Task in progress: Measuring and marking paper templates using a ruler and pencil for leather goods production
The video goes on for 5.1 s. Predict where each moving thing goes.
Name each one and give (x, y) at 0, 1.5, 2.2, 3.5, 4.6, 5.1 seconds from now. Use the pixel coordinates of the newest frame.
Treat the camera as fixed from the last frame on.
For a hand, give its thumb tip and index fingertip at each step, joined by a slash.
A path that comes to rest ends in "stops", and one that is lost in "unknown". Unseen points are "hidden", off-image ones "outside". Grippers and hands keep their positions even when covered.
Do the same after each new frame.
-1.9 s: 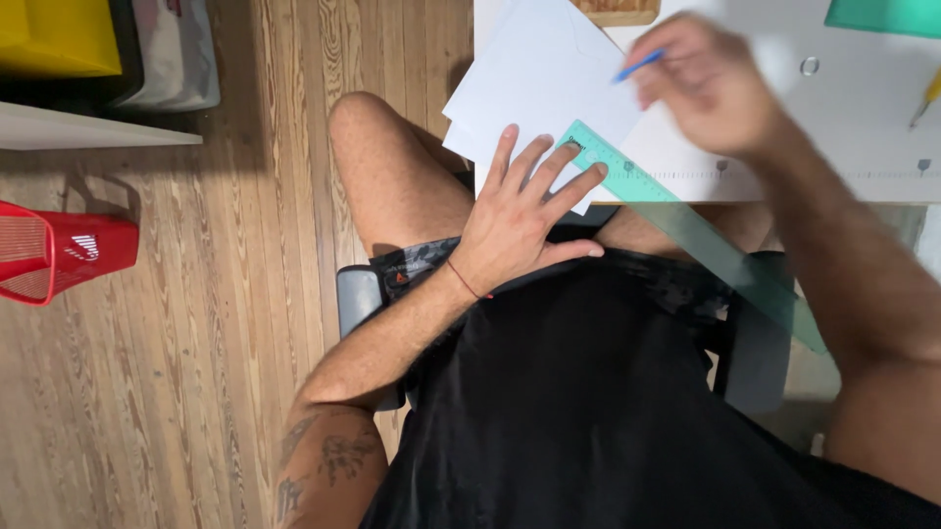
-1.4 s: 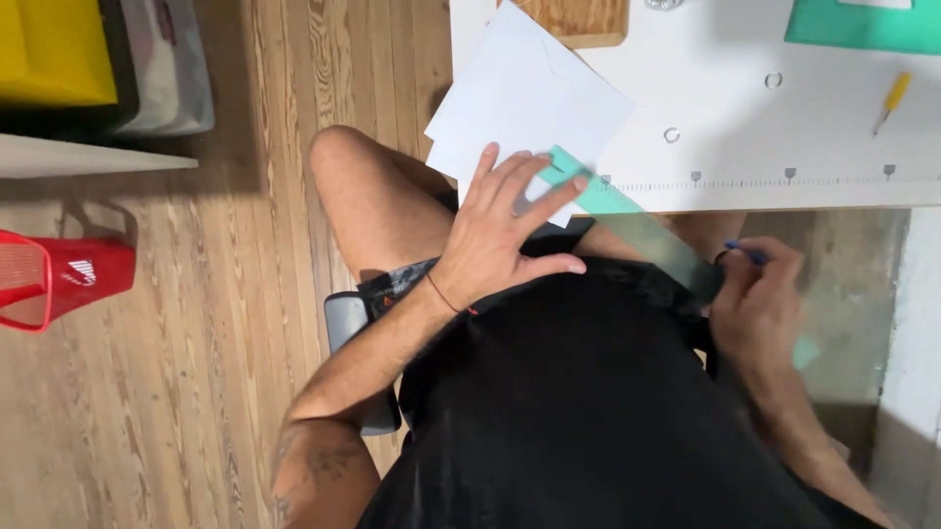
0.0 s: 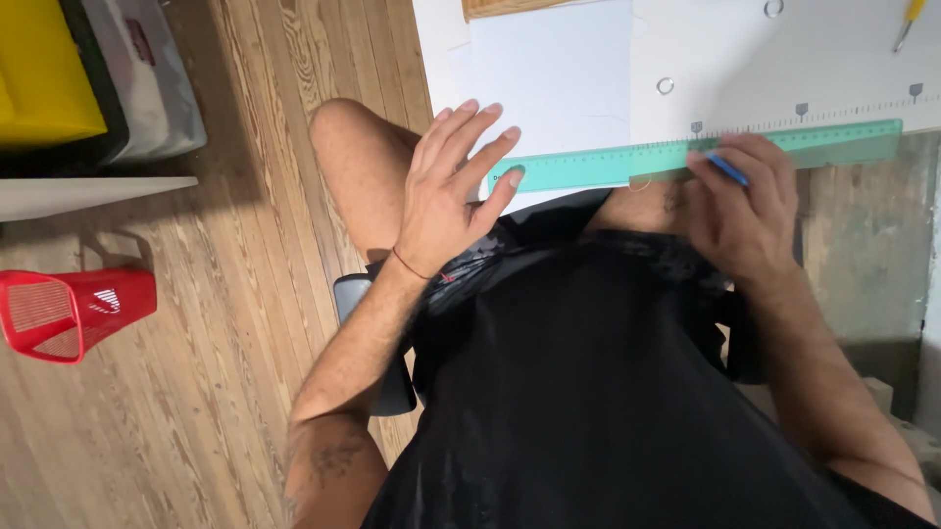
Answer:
blue tailor's chalk: (726, 169) (683, 155) (685, 156) (686, 152) (688, 160) (685, 160)
left hand: (516, 170)/(516, 133) (513, 191)/(503, 87) (511, 189)/(501, 88) (537, 247)/(508, 176) (587, 262)/(562, 180) (589, 260)/(570, 180)
right hand: (698, 180)/(687, 155) (654, 169)/(656, 143) (653, 170)/(654, 145) (652, 170)/(657, 144) (653, 171)/(658, 146) (645, 171)/(654, 143)

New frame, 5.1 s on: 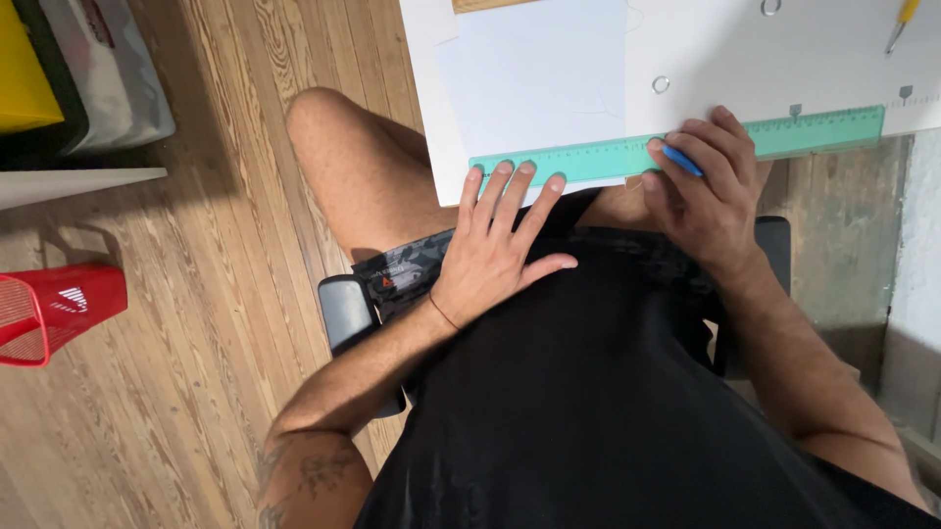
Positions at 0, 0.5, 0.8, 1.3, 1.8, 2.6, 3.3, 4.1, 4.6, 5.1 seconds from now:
blue tailor's chalk: (681, 160) (682, 164) (682, 166) (718, 125) (592, 130) (589, 133) (591, 140) (520, 139) stops
right hand: (640, 171)/(649, 143) (649, 172)/(652, 149) (651, 173)/(653, 149) (719, 121)/(724, 115) (578, 140)/(577, 133) (565, 143)/(569, 136) (565, 141)/(569, 140) (509, 142)/(505, 136) (514, 147)/(509, 142) (514, 149)/(512, 143)

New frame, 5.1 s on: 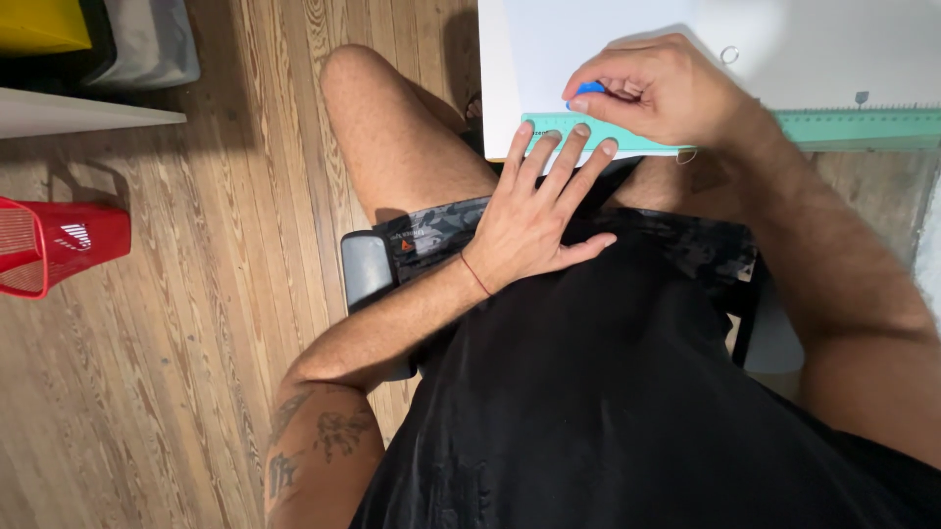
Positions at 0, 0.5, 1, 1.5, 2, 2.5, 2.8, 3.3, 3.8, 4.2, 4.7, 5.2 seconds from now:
long green ruler: (744, 129) (737, 129) (746, 126) (752, 128) (747, 125) (751, 118) (759, 120) (768, 166) outside outside stops
blue tailor's chalk: (587, 93) (589, 93) outside (584, 79) (584, 83) (608, 52) (892, 22) (851, 41) stops
white square sheet: (595, 50) (595, 50) (595, 50) (595, 50) (595, 50) (595, 50) (595, 50) (595, 50) (595, 50) (610, 66) (639, 17) (592, 33)
yellow seam ripper: outside outside outside outside outside outside outside outside outside outside (790, 50) (613, 85)
left hand: (620, 235)/(608, 143) (618, 234)/(608, 144) (619, 227)/(614, 140) (615, 225)/(615, 138) (608, 224)/(613, 139) (605, 221)/(616, 139) (598, 176)/(616, 132) (612, 175)/(626, 174) (552, 46)/outside (596, 35)/outside (586, 33)/outside (564, 28)/(543, 6)
right hand: (571, 101)/(569, 96) (572, 103)/(567, 94) outside (576, 87)/(568, 87) (574, 95)/(570, 93) (604, 65)/(590, 57) (861, 11)/outside (794, 183)/(780, 147) (928, 26)/outside outside outside (604, 98)/(602, 73)

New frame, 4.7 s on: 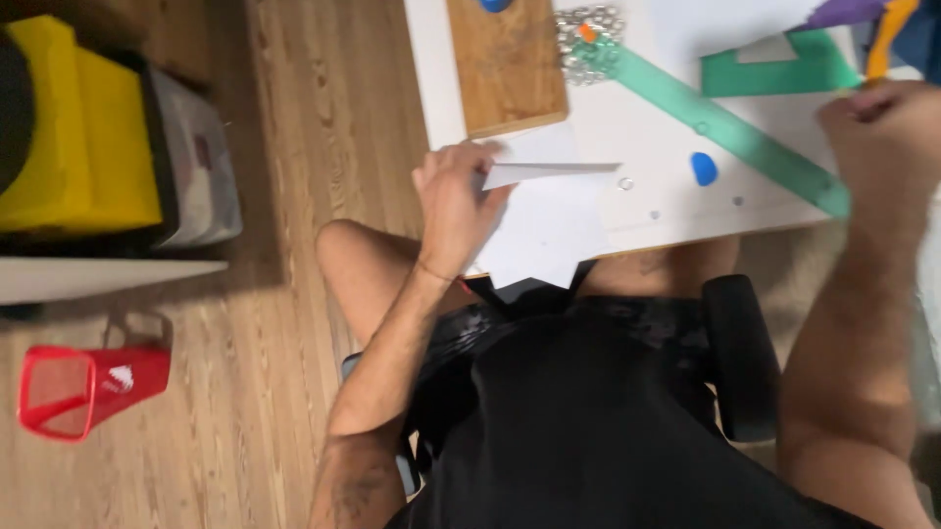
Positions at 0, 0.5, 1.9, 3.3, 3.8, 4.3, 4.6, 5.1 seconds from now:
white square sheet: (547, 170) (511, 187) (500, 189) (464, 218) (463, 222) (465, 222) (459, 220) (457, 222)
yellow seam ripper: (667, 176) (540, 216) (536, 226) (501, 214) (502, 217) stops
left hand: (509, 186)/(497, 150) (488, 187)/(473, 174) (491, 231)/(474, 213) (476, 233)/(436, 217) (475, 236)/(440, 220) (477, 238)/(444, 220) (479, 238)/(446, 220) (466, 241)/(447, 223)
right hand: (843, 115)/(849, 117) (533, 226)/(528, 210) (529, 233)/(521, 224) (498, 209)/(490, 225) (502, 209)/(493, 223) (501, 210)/(491, 225) (498, 215)/(484, 211) (493, 205)/(489, 205)

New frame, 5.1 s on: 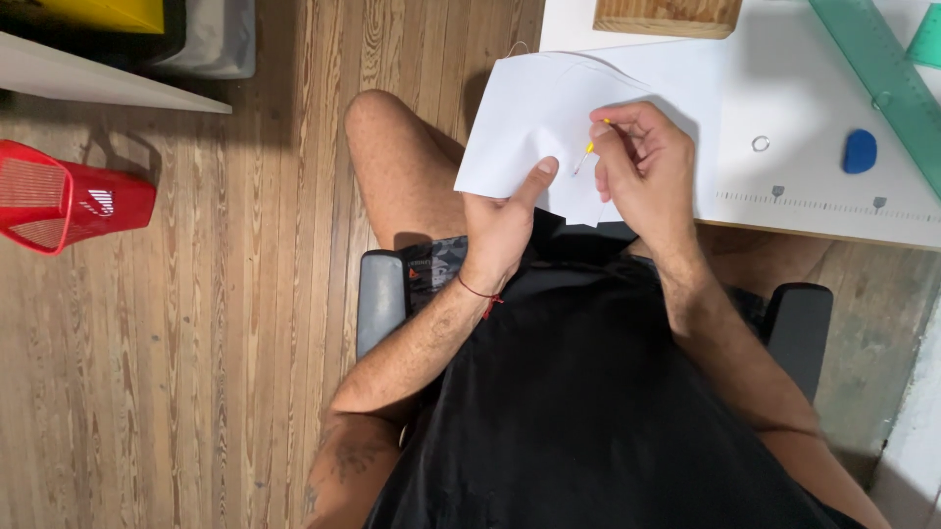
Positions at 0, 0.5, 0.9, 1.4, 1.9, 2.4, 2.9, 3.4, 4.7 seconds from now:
white square sheet: (547, 132) (547, 130) (548, 131) (550, 132) (549, 134) (550, 122) (643, 52) (693, 152) (657, 159)
yellow seam ripper: (591, 147) (588, 148) (587, 151) (583, 154) (584, 156) (710, 128) (746, 182) (702, 260) (671, 242)
left hand: (550, 159)/(530, 131) (550, 160)/(532, 134) (551, 160)/(535, 134) (550, 160)/(534, 135) (549, 160)/(533, 135) (569, 139)/(524, 107) (635, 148)/(600, 71) (629, 284)/(561, 115) (627, 273)/(549, 159)
right hand: (597, 124)/(591, 123) (593, 126)/(598, 121) (592, 128)/(597, 127) (587, 134)/(593, 131) (589, 136)/(596, 131) (724, 139)/(734, 143) (753, 205)/(769, 184) (709, 274)/(732, 272) (684, 261)/(698, 243)

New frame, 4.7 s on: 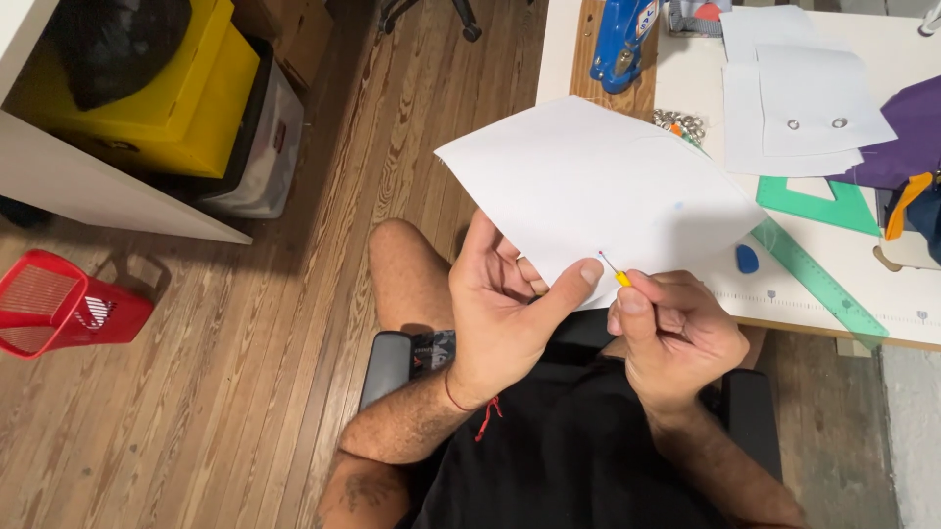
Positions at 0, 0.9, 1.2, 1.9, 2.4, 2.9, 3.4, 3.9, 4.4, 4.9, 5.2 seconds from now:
white square sheet: (600, 198) (598, 209) (612, 232) (608, 203) (610, 215) (608, 221) (622, 238) (607, 221) (618, 226) (606, 216) (563, 247)
yellow seam ripper: (620, 276) (699, 294) (769, 246) (642, 218) (631, 228) (628, 234) (742, 178) (726, 204) (711, 207) (681, 224) (613, 252)
left hand: (592, 266)/(543, 203) (586, 252)/(545, 194) (577, 230)/(560, 165) (589, 224)/(603, 183) (599, 228)/(609, 191) (597, 228)/(608, 193) (571, 222)/(583, 197) (540, 213)/(544, 201) (606, 250)/(597, 238) (583, 228)/(572, 213) (564, 265)/(558, 262)
right hand: (631, 288)/(637, 276) (688, 298)/(702, 300) (794, 242)/(772, 239) (663, 204)/(644, 207) (644, 205)/(626, 221) (638, 214)/(625, 225) (767, 165)/(747, 173) (737, 215)/(734, 210) (726, 215)/(721, 211) (683, 230)/(689, 225) (621, 255)/(622, 245)

